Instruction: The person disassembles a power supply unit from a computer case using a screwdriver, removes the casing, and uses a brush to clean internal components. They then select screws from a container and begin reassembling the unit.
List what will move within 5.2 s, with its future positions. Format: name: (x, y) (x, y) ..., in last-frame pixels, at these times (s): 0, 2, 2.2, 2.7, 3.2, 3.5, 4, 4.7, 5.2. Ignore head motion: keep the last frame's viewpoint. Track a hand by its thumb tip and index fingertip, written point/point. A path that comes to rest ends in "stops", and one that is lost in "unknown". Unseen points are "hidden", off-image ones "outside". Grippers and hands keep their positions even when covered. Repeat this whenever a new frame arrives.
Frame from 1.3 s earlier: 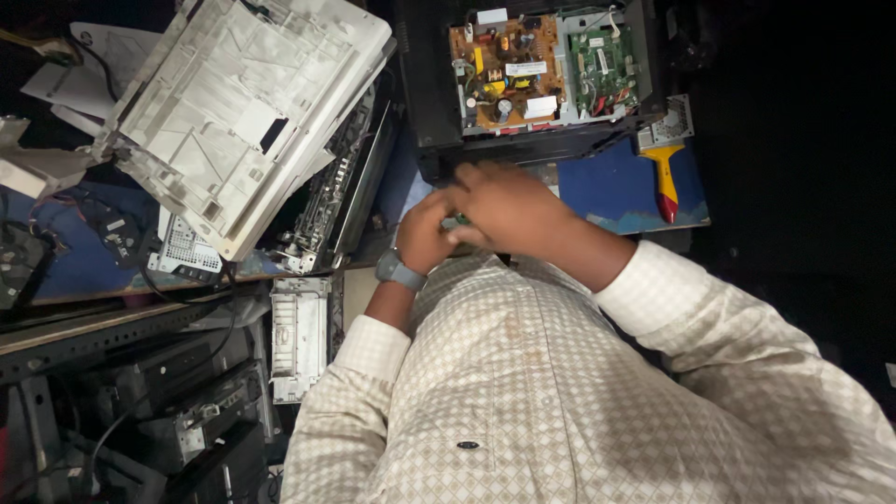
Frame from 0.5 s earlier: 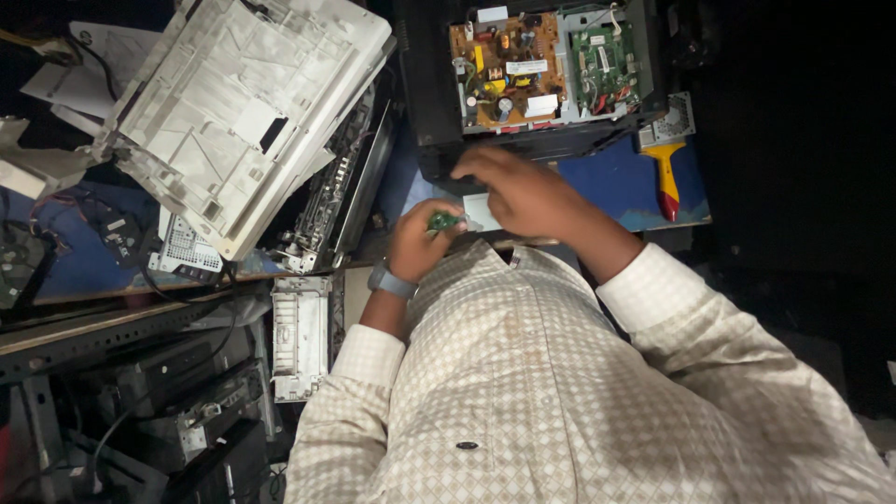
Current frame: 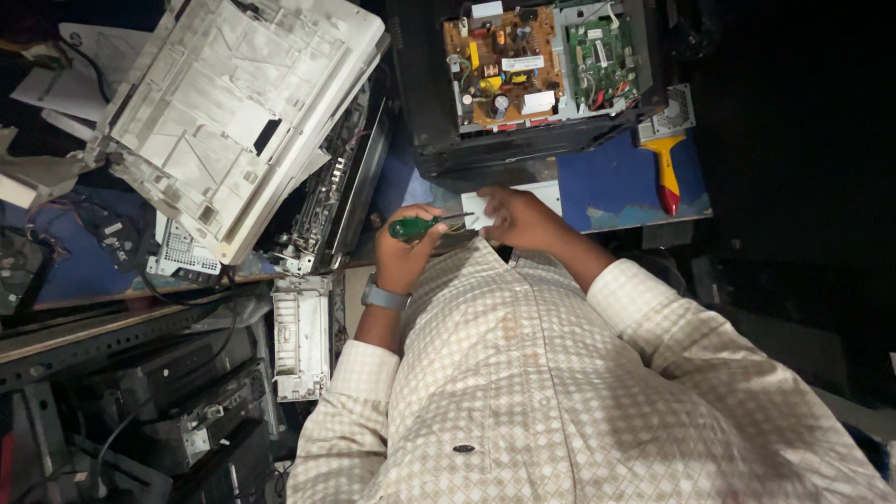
green-handled screwdriver: (420, 225) (433, 221) (465, 212) (471, 224) (466, 208) (466, 189) (499, 192) (595, 176) (598, 176)
grey metal power supply unit: (510, 206) (510, 206) (510, 206) (514, 206) (520, 224) (524, 207) (563, 187) stops
left hand: (443, 227)/(433, 219) (454, 225)/(450, 223) (475, 232)/(460, 209) (473, 231)/(468, 210) (467, 223)/(467, 206) (465, 203)/(458, 195) (508, 206)/(510, 191) (590, 194)/(596, 176) (592, 196)/(600, 178)
right hand: (486, 236)/(482, 198) outside (642, 210)/(654, 173) (547, 220)/(546, 187) (549, 200)/(542, 230) (556, 183)/(540, 217) (573, 198)/(568, 177) (603, 192)/(612, 159) (603, 193)/(612, 160)

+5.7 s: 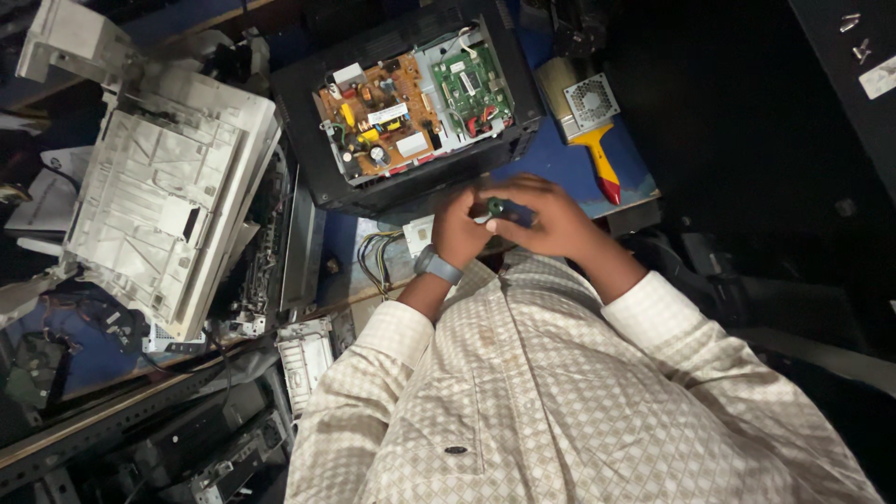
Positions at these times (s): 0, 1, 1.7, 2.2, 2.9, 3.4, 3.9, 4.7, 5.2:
right hand: (496, 223)/(487, 193) (501, 192)/(513, 214) (487, 201)/(502, 188) (502, 225)/(464, 214) (500, 210)/(472, 193) (497, 209)/(491, 193) (489, 213)/(488, 186) (495, 220)/(480, 197) (484, 220)/(464, 191)

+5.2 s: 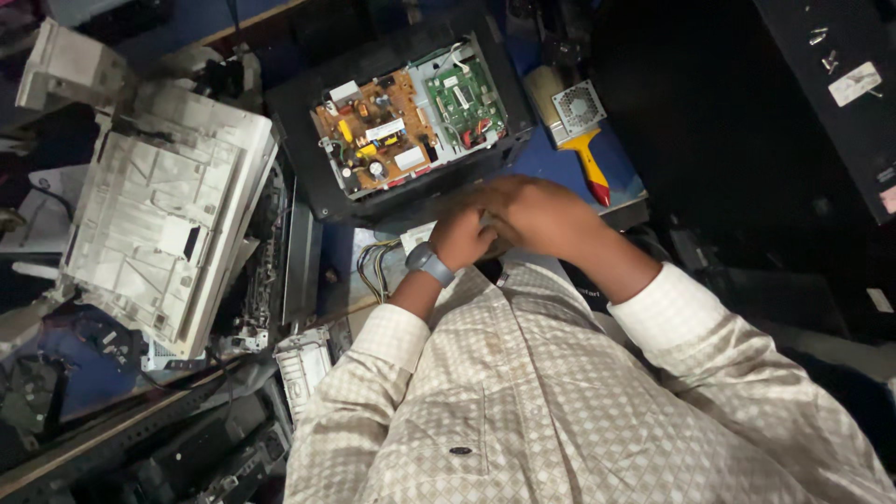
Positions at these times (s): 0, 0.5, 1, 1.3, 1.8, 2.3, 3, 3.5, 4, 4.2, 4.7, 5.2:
green-handled screwdriver: hidden hidden (465, 225) (453, 223) (449, 223) (452, 227) (526, 253) (517, 256) (512, 253) (493, 252) (390, 230) (382, 230)
left hand: (496, 227)/(498, 205) (495, 231)/(495, 224) (491, 228)/(472, 218) (478, 224)/(461, 217) (478, 224)/(455, 217) (478, 230)/(460, 221) (496, 255)/(503, 246) (491, 262)/(499, 251) (484, 261)/(490, 251) (489, 266)/(481, 251) (397, 242)/(393, 232) (390, 244)/(385, 229)
right hand: (491, 228)/(470, 201) (487, 228)/(474, 196) (516, 230)/(505, 200) (484, 236)/(485, 214) (481, 231)/(485, 217) (508, 223)/(502, 215) unknown

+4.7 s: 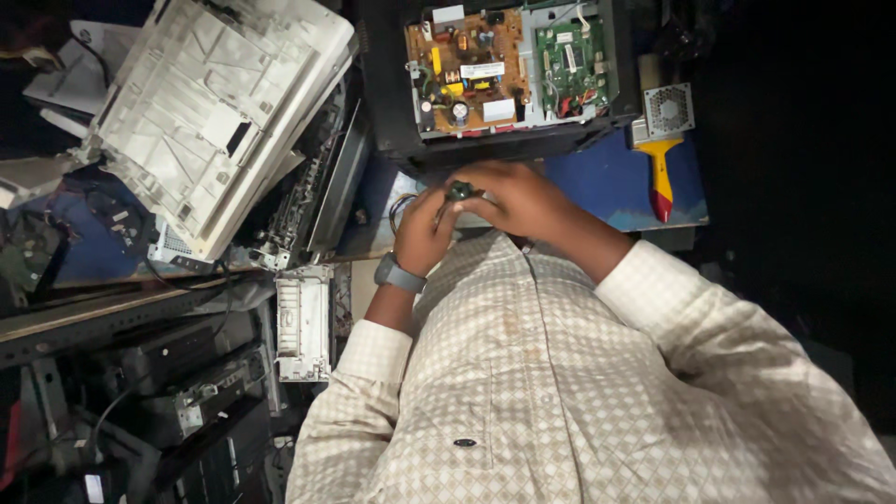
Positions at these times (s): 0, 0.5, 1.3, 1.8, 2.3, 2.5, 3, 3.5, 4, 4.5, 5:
left hand: (459, 205)/(457, 194) (451, 205)/(451, 189) (453, 210)/(439, 193) (463, 236)/(455, 211) (467, 239)/(454, 210) (468, 237)/(456, 206) (438, 227)/(434, 218) (439, 219)/(435, 195) (441, 218)/(439, 203) stops
right hand: (461, 209)/(455, 180) (453, 207)/(444, 179) (446, 218)/(434, 192) (425, 209)/(428, 226) (428, 214)/(436, 221) (404, 236)/(425, 238) (420, 226)/(414, 223) (428, 222)/(426, 213) (434, 222)/(427, 219) (441, 223)/(429, 218) (441, 246)/(423, 221)

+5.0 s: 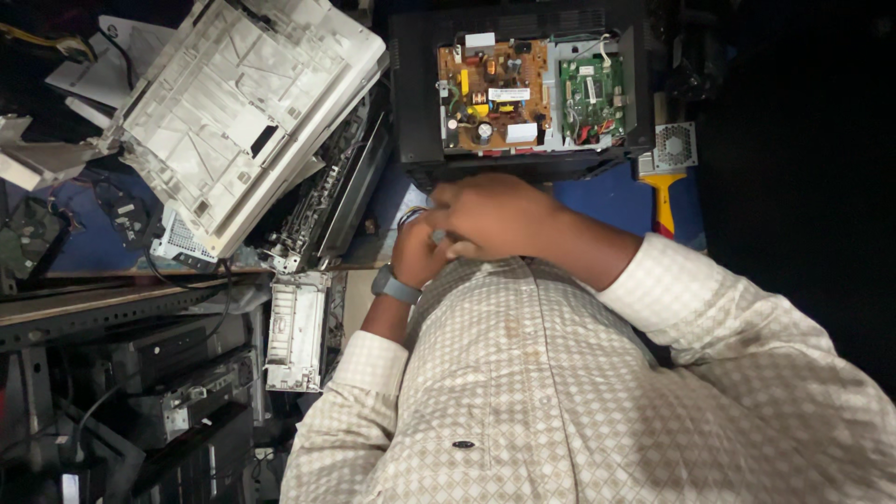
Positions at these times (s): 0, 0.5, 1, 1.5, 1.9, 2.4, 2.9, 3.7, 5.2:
green-handled screwdriver: hidden hidden hidden (441, 228) (437, 230) (448, 240) (459, 243) (456, 252) (416, 199)
grey metal power supply unit: (495, 222) (495, 222) (495, 222) (495, 222) (495, 222) (495, 222) (495, 222) (495, 222) (520, 235)
left hand: (457, 234)/(458, 218) (460, 236)/(458, 218) (461, 235)/(455, 222) (453, 233)/(454, 219) (456, 234)/(449, 221) (466, 253)/(455, 232) (471, 258)/(462, 240) (469, 262)/(463, 249) (412, 231)/(418, 206)
right hand: (458, 254)/(442, 228) (460, 249)/(452, 222) (458, 241)/(449, 218) (478, 219)/(452, 190) (492, 228)/(483, 212) (497, 240)/(488, 246) (611, 240)/(605, 232) outside (544, 261)/(550, 222)

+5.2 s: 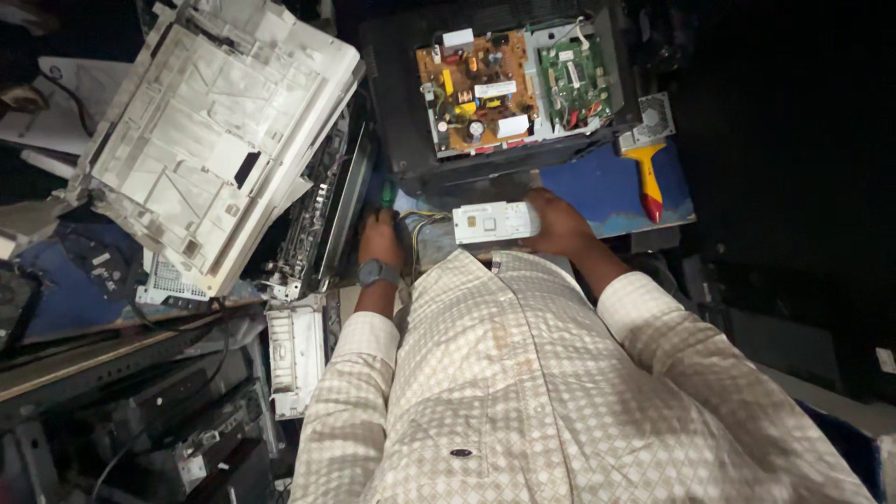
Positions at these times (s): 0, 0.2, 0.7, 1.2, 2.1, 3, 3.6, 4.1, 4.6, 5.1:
green-handled screwdriver: (386, 200) (383, 199) (383, 220) stops
grey metal power supply unit: (496, 221) (495, 218) (498, 233) (495, 237) (555, 239) (518, 243) (520, 237) (552, 243) (541, 292) (537, 295)
left hand: (389, 233)/(391, 207) (392, 234)/(386, 206) (457, 250)/(458, 198) (472, 260)/(466, 203) (531, 267)/(534, 213) (519, 269)/(515, 217) (500, 252)/(508, 209) (543, 309)/(539, 200) (482, 387)/(534, 224) (502, 385)/(532, 230)
right hand: (524, 243)/(525, 203) (523, 245)/(525, 201) (521, 238)/(515, 201) (517, 245)/(506, 202) (590, 236)/(600, 170) (542, 257)/(565, 180) (545, 247)/(564, 177) (561, 300)/(600, 207) (561, 322)/(586, 312) (566, 325)/(571, 319)

